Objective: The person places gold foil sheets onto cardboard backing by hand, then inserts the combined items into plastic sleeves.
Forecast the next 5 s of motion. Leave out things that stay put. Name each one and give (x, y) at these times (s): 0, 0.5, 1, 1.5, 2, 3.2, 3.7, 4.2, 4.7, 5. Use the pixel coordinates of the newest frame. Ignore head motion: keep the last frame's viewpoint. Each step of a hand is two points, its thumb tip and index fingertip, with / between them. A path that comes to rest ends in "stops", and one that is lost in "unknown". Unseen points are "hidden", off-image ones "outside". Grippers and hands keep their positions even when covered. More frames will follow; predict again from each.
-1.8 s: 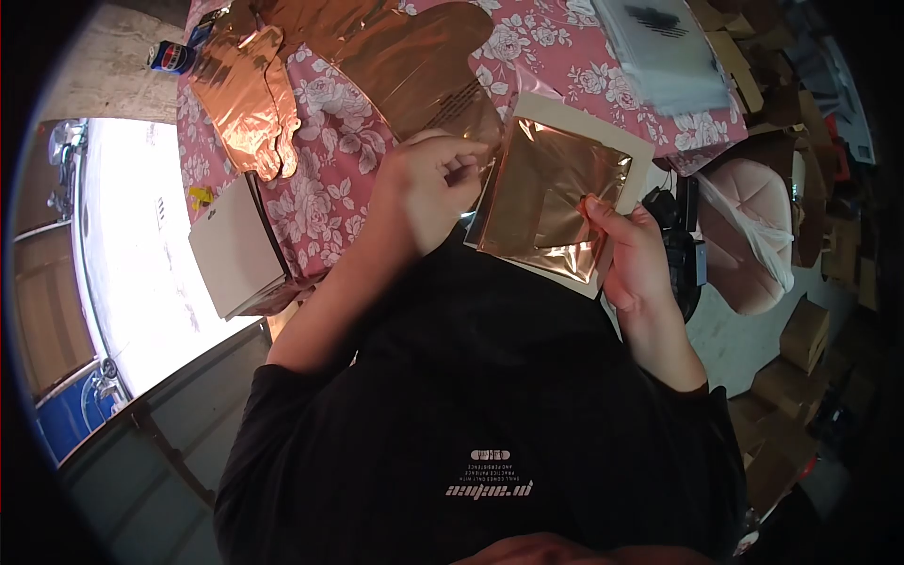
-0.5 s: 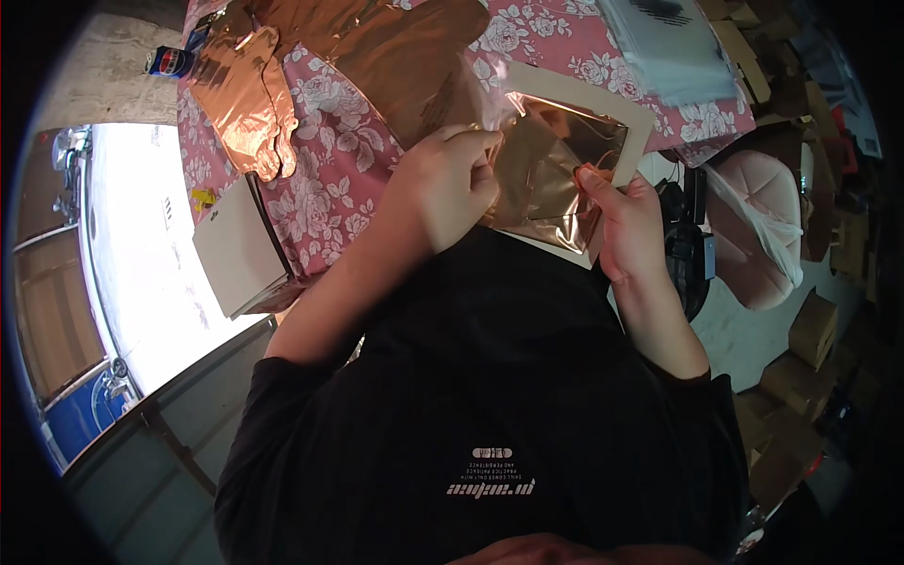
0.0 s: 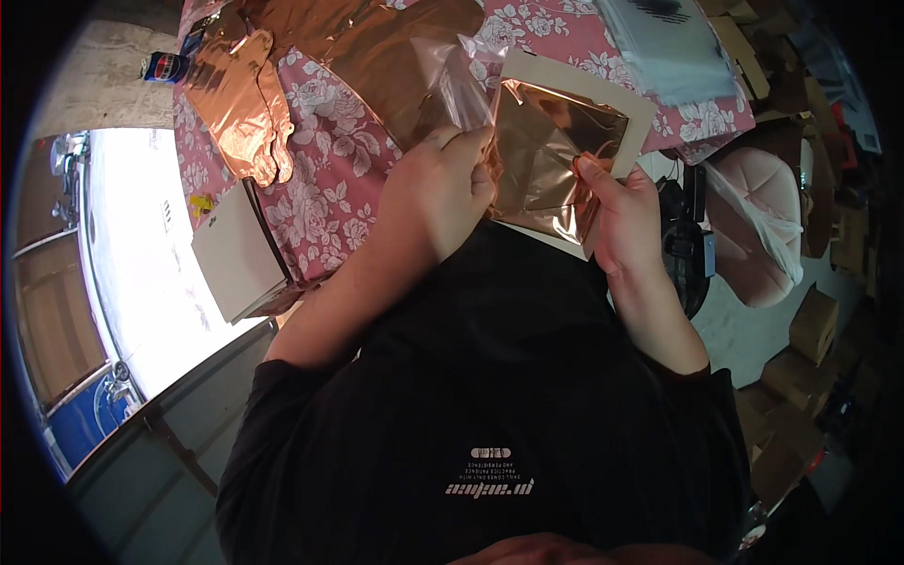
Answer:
gold foil sheet on cardboard backing: (557, 155) (552, 146) (542, 151) (542, 150) (539, 144) (477, 99) (456, 110) (454, 120) (448, 141) (445, 140)
clear plastic sleeve: (449, 93) (435, 92) (436, 110) (433, 109) (435, 110) (383, 71) (379, 69) (385, 74) (394, 101) (401, 103)
left hand: (479, 170)/(491, 134) (472, 177)/(484, 140) (472, 207)/(462, 157) (481, 203)/(472, 151) (518, 194)/(508, 130) (423, 138)/(433, 86) (417, 155)/(435, 114) (433, 180)/(435, 128) (390, 179)/(414, 134) (401, 193)/(405, 132)
right hand: (584, 161)/(587, 154) (579, 151)/(579, 145) (578, 151)/(580, 139) (553, 174)/(573, 129) (559, 158)/(562, 129) (528, 148)/(523, 120) (503, 179)/(504, 165) (520, 157)/(514, 150) (528, 162)/(523, 157) (539, 175)/(532, 159)

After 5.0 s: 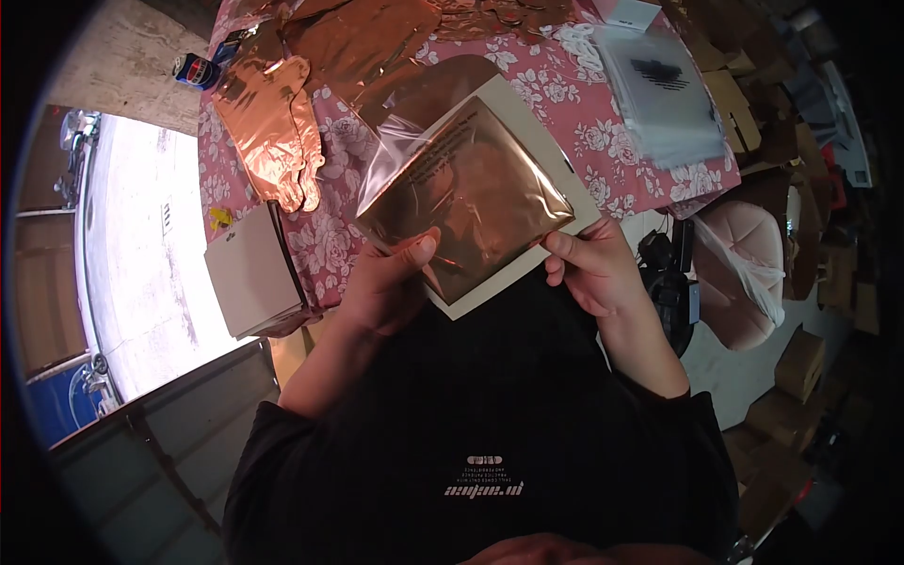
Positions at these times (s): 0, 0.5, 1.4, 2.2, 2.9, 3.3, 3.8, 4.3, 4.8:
gold foil sheet on cardboard backing: (473, 196) (478, 194) (474, 197) (469, 194) (472, 188) (470, 172) (481, 219) (488, 225) (495, 211)
clear plastic sleeve: (438, 158) (446, 161) (447, 168) (446, 173) (452, 171) (456, 166) (475, 218) (486, 226) (492, 212)
left hand: (435, 239)/(437, 184) (438, 249)/(438, 197) (432, 249)/(424, 200) (443, 262)/(425, 200) (432, 251)/(432, 215) (441, 243)/(442, 198) (397, 161)/(403, 143) (400, 195)/(410, 203) (407, 209)/(416, 207)
right hand: (549, 233)/(543, 218) (553, 240)/(550, 231) (555, 233)/(551, 238) (546, 228)/(545, 238) (548, 225)/(549, 227) (520, 237)/(521, 226) (561, 236)/(547, 221) (578, 228)/(564, 227) (572, 230)/(566, 232)

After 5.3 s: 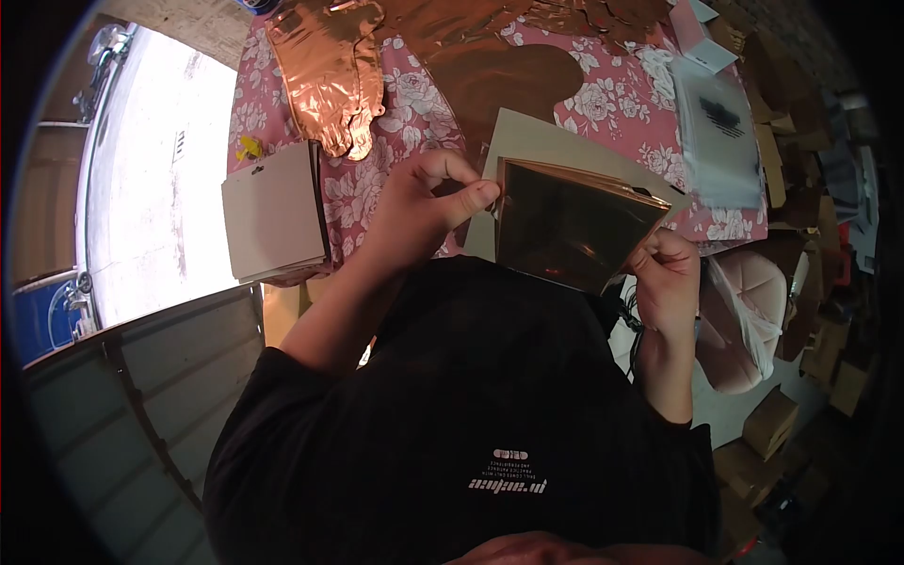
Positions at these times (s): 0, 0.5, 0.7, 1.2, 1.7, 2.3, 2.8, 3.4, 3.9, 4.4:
gold foil sheet on cardboard backing: (572, 210) (553, 204) (546, 195) (550, 208) (558, 200) (552, 206) (555, 200) (538, 201) (541, 208) (529, 203)
clear plastic sleeve: (569, 210) (551, 204) (546, 195) (550, 208) (558, 200) (552, 206) (555, 200) (538, 201) (541, 208) (529, 203)
left hand: (489, 189)/(485, 191) (477, 183)/(493, 188) (457, 161)/(481, 161) (475, 172)/(496, 175) (468, 174)/(481, 187) (470, 173)/(474, 184) (456, 177)/(471, 180) (480, 191)/(490, 171) (470, 191)/(480, 187) (442, 159)/(458, 168)
right hand: (626, 247)/(622, 250) (614, 241)/(613, 242) (599, 250)/(601, 253) (587, 270)/(589, 272) (596, 269)/(596, 264) (592, 270)/(588, 269) (592, 263)/(590, 265) (577, 269)/(590, 235) (577, 269)/(579, 240) (596, 235)/(596, 225)

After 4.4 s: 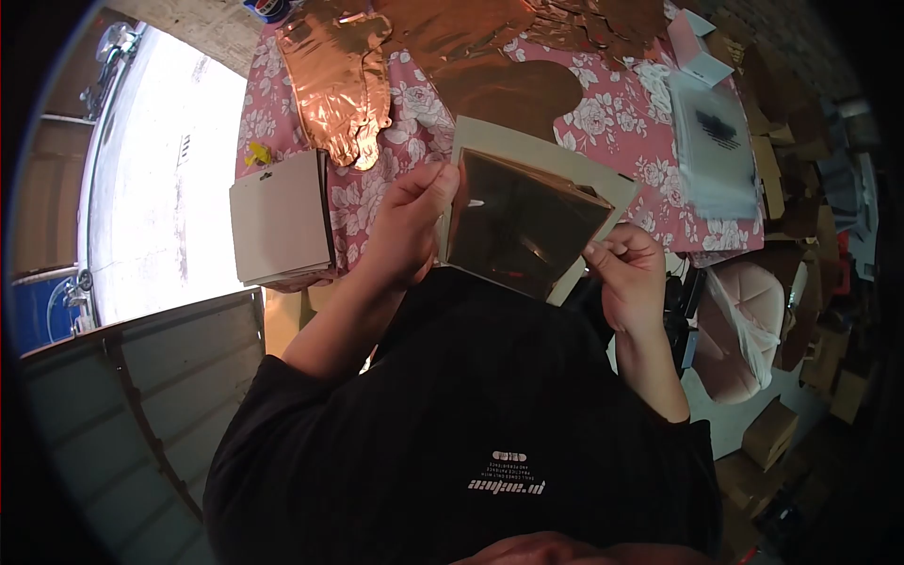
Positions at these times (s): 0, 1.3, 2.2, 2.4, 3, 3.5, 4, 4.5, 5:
gold foil sheet on cardboard backing: (528, 213) (536, 207) (535, 194) (527, 203) (520, 190) (536, 210) (533, 220) (529, 213) (534, 212)
clear plastic sleeve: (528, 213) (536, 207) (537, 194) (531, 203) (524, 191) (539, 210) (536, 220) (532, 213) (538, 213)
left hand: (446, 170)/(461, 179) (466, 193)/(469, 193) (474, 201)/(484, 206) (485, 212)/(494, 205) (479, 208)/(479, 202) (494, 228)/(491, 215) (498, 239)/(501, 209) (493, 227)/(499, 203) (504, 220)/(507, 198)
right hand: (592, 245)/(592, 235) (617, 235)/(608, 229) (599, 226)/(596, 201) (587, 228)/(588, 211) (599, 216)/(601, 198) (580, 214)/(585, 204) (589, 212)/(586, 199) (614, 225)/(656, 172) (604, 201)/(612, 179)

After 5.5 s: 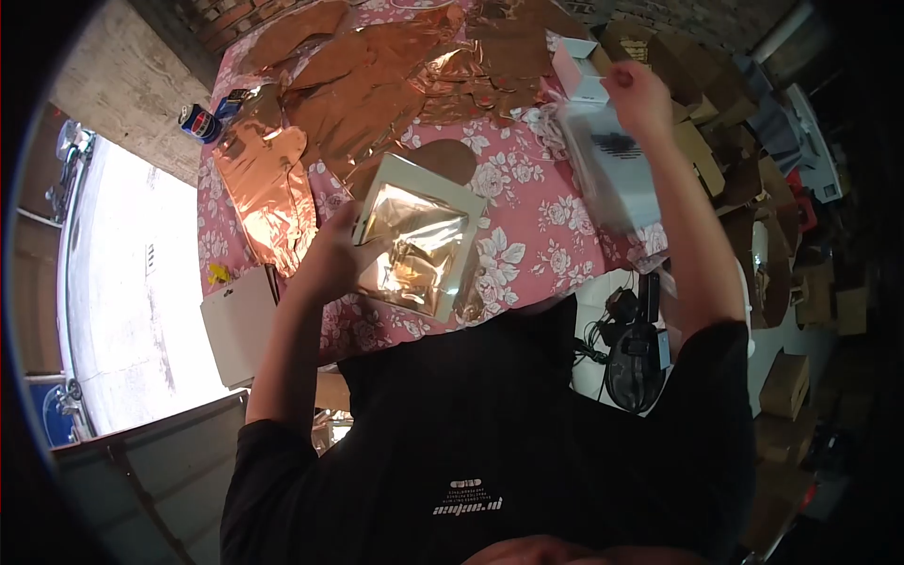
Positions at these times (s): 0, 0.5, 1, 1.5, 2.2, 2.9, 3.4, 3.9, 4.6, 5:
gold foil sheet on cardboard backing: (417, 240) (409, 229) (410, 229) (404, 233) (409, 236) (406, 233) (408, 235) (433, 269) (452, 293) (456, 305)
clear plastic sleeve: (420, 240) (409, 229) (410, 229) (404, 233) (411, 236) (406, 233) (408, 235) (437, 268) (452, 293) (453, 307)
left hand: (383, 239)/(374, 206) (449, 285)/(441, 246) (454, 269)/(452, 228) (446, 273)/(453, 239) (444, 261)/(449, 246) (447, 266)/(450, 249) (455, 274)/(457, 250) (431, 234)/(440, 171) (390, 251)/(376, 222) (430, 251)/(434, 231)
right hand: (606, 81)/(612, 73) (590, 58)/(589, 57) (587, 65)/(588, 63) (585, 47)/(588, 47) (497, 257)/(500, 246) (489, 233)/(497, 220) (480, 222)/(486, 202) (476, 183)/(469, 146) (484, 251)/(467, 214) (474, 282)/(452, 241)

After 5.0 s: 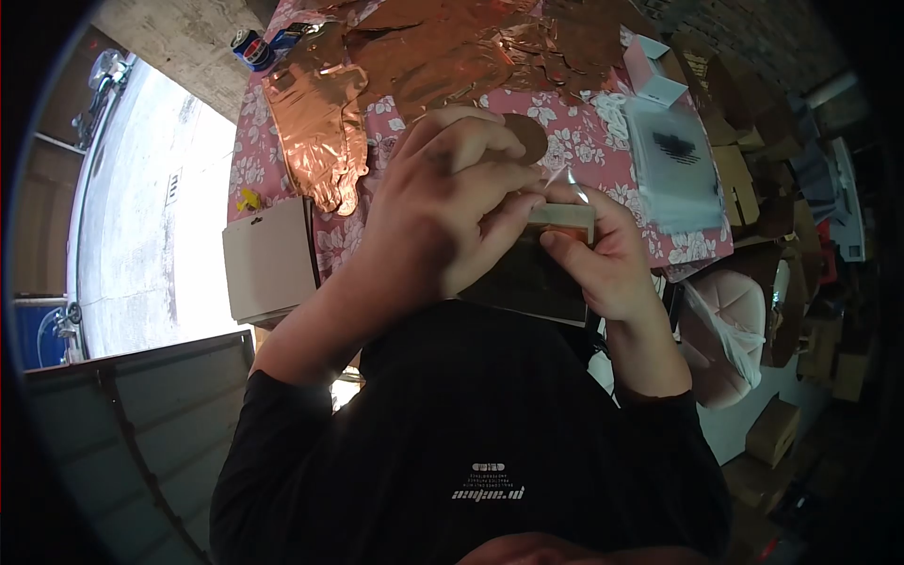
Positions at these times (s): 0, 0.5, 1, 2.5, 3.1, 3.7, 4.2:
gold foil sheet on cardboard backing: (523, 261) (518, 271) (515, 277) (526, 277) (522, 282) (524, 268) (574, 255)
clear plastic sleeve: (523, 261) (518, 271) (515, 277) (526, 277) (522, 282) (524, 268) (574, 255)
left hand: (512, 198)/(525, 176) (503, 194)/(515, 183) (489, 215)/(501, 205) (507, 204)/(518, 190) (500, 205)/(511, 193) (329, 133)/(324, 125) (371, 332)/(367, 327)
right hand: (545, 241)/(530, 195) (542, 249)/(519, 215) (551, 260)/(521, 225) (553, 248)/(535, 207) (548, 257)/(529, 216) (578, 250)/(565, 213) (629, 228)/(630, 192)

